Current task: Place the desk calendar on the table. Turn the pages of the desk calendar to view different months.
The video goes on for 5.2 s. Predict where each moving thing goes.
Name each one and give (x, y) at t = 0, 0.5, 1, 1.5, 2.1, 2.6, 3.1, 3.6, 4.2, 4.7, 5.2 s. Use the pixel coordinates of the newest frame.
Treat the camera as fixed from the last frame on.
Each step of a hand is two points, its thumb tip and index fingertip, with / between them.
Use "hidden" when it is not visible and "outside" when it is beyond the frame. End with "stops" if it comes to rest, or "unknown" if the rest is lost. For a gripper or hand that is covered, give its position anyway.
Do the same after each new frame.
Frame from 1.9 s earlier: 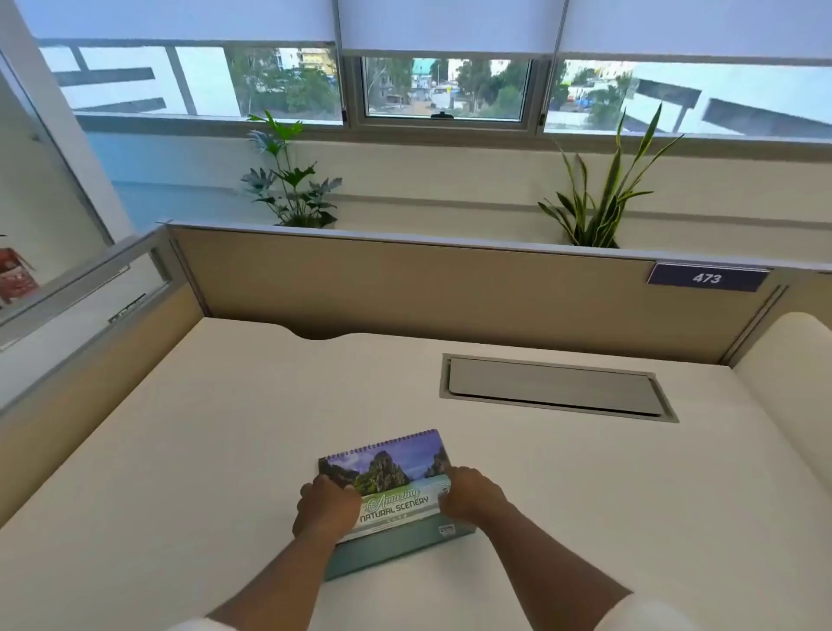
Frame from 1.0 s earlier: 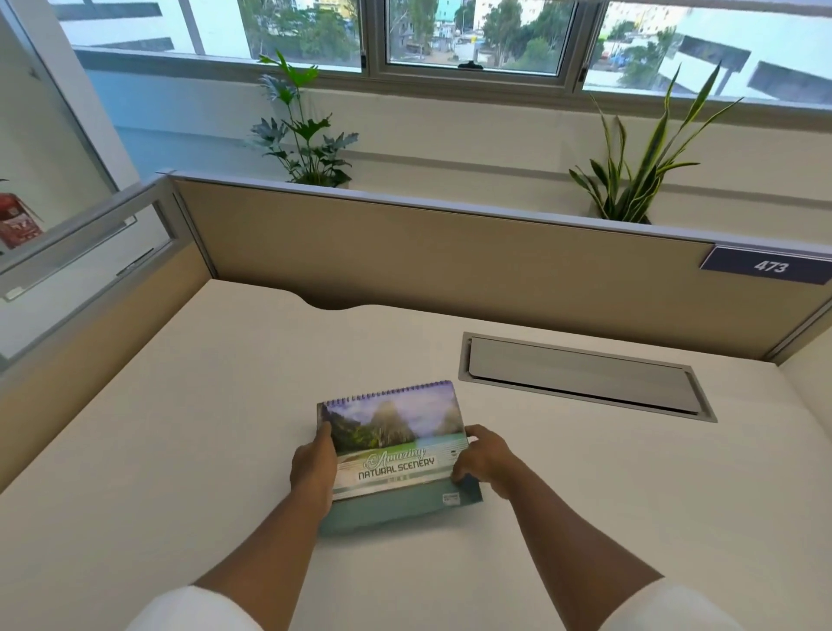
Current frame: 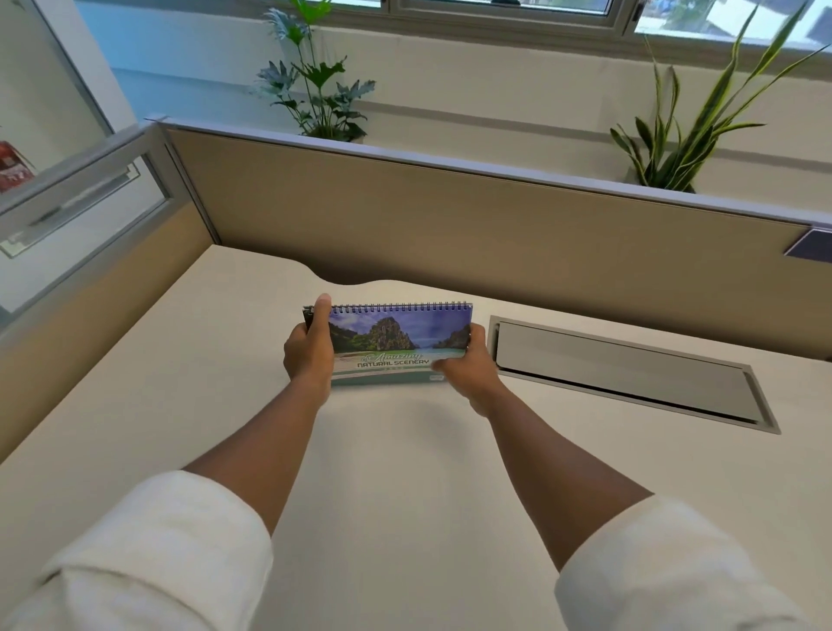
left hand: (322, 296)/(335, 328) (326, 295)/(342, 326) (314, 315)/(322, 346) (292, 326)/(311, 351) (262, 365)/(298, 364) (306, 369)/(301, 367) (330, 362)/(313, 351) (324, 363)/(320, 370) (307, 360)/(311, 366) (284, 366)/(316, 366) (330, 381)/(320, 370)
right hand: (434, 365)/(453, 332) (440, 359)/(455, 328) (452, 364)/(464, 349) (453, 364)/(467, 358) (449, 345)/(439, 357) (503, 263)/(431, 285) (486, 273)/(452, 288) (461, 365)/(472, 361) (452, 374)/(456, 376) (475, 319)/(435, 332) (494, 264)/(445, 270)

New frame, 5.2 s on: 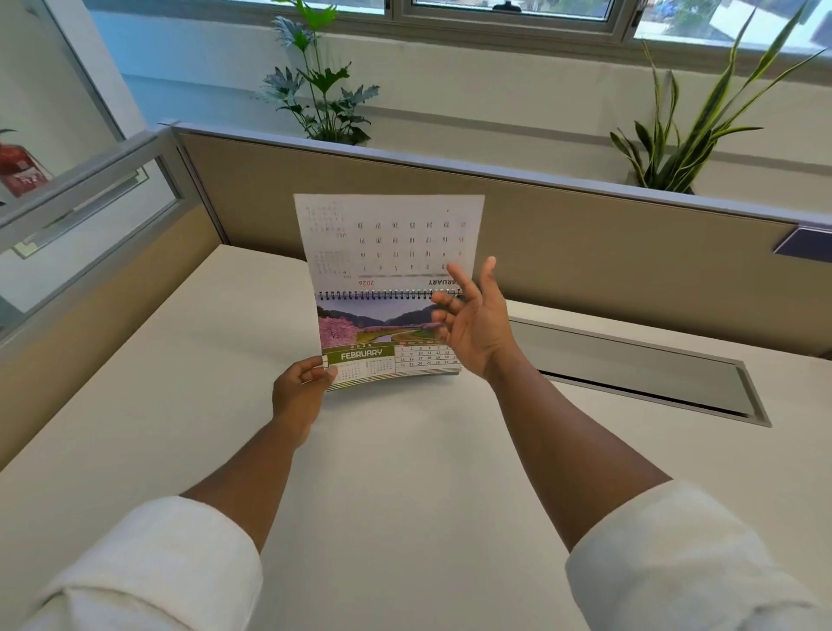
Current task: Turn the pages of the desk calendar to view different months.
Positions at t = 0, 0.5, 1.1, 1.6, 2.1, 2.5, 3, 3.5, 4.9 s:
left hand: (334, 372)/(325, 362) (328, 369)/(323, 363) (321, 360)/(327, 363) (283, 357)/(320, 359) (323, 360)/(323, 360) (334, 370)/(325, 363) (329, 371)/(322, 363) (288, 356)/(319, 361) (332, 371)/(325, 365)
right hand: (491, 259)/(444, 266) (474, 332)/(469, 337) (455, 362)/(457, 368) (452, 345)/(441, 350) (498, 257)/(439, 277) (485, 258)/(456, 274) (460, 363)/(465, 354) (448, 357)/(446, 358) (472, 346)/(477, 342)

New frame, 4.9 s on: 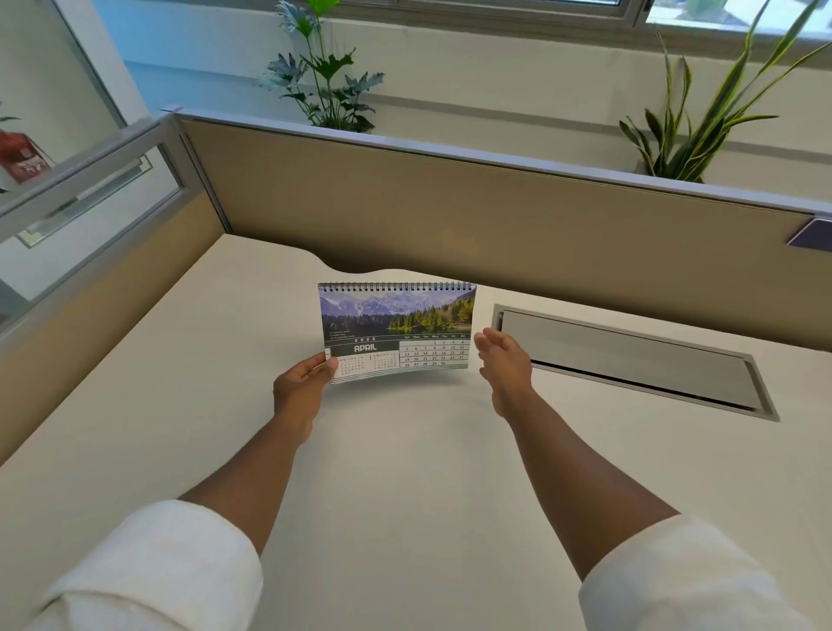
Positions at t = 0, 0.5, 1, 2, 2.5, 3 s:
left hand: (336, 361)/(329, 355) (325, 351)/(329, 357) (308, 347)/(324, 356) (330, 358)/(331, 360) (324, 359)/(327, 362) (293, 351)/(316, 348)
right hand: (477, 337)/(482, 334) (459, 348)/(458, 349) (485, 299)/(469, 312) (489, 298)/(479, 304) (464, 348)/(464, 344) (468, 320)/(444, 329)

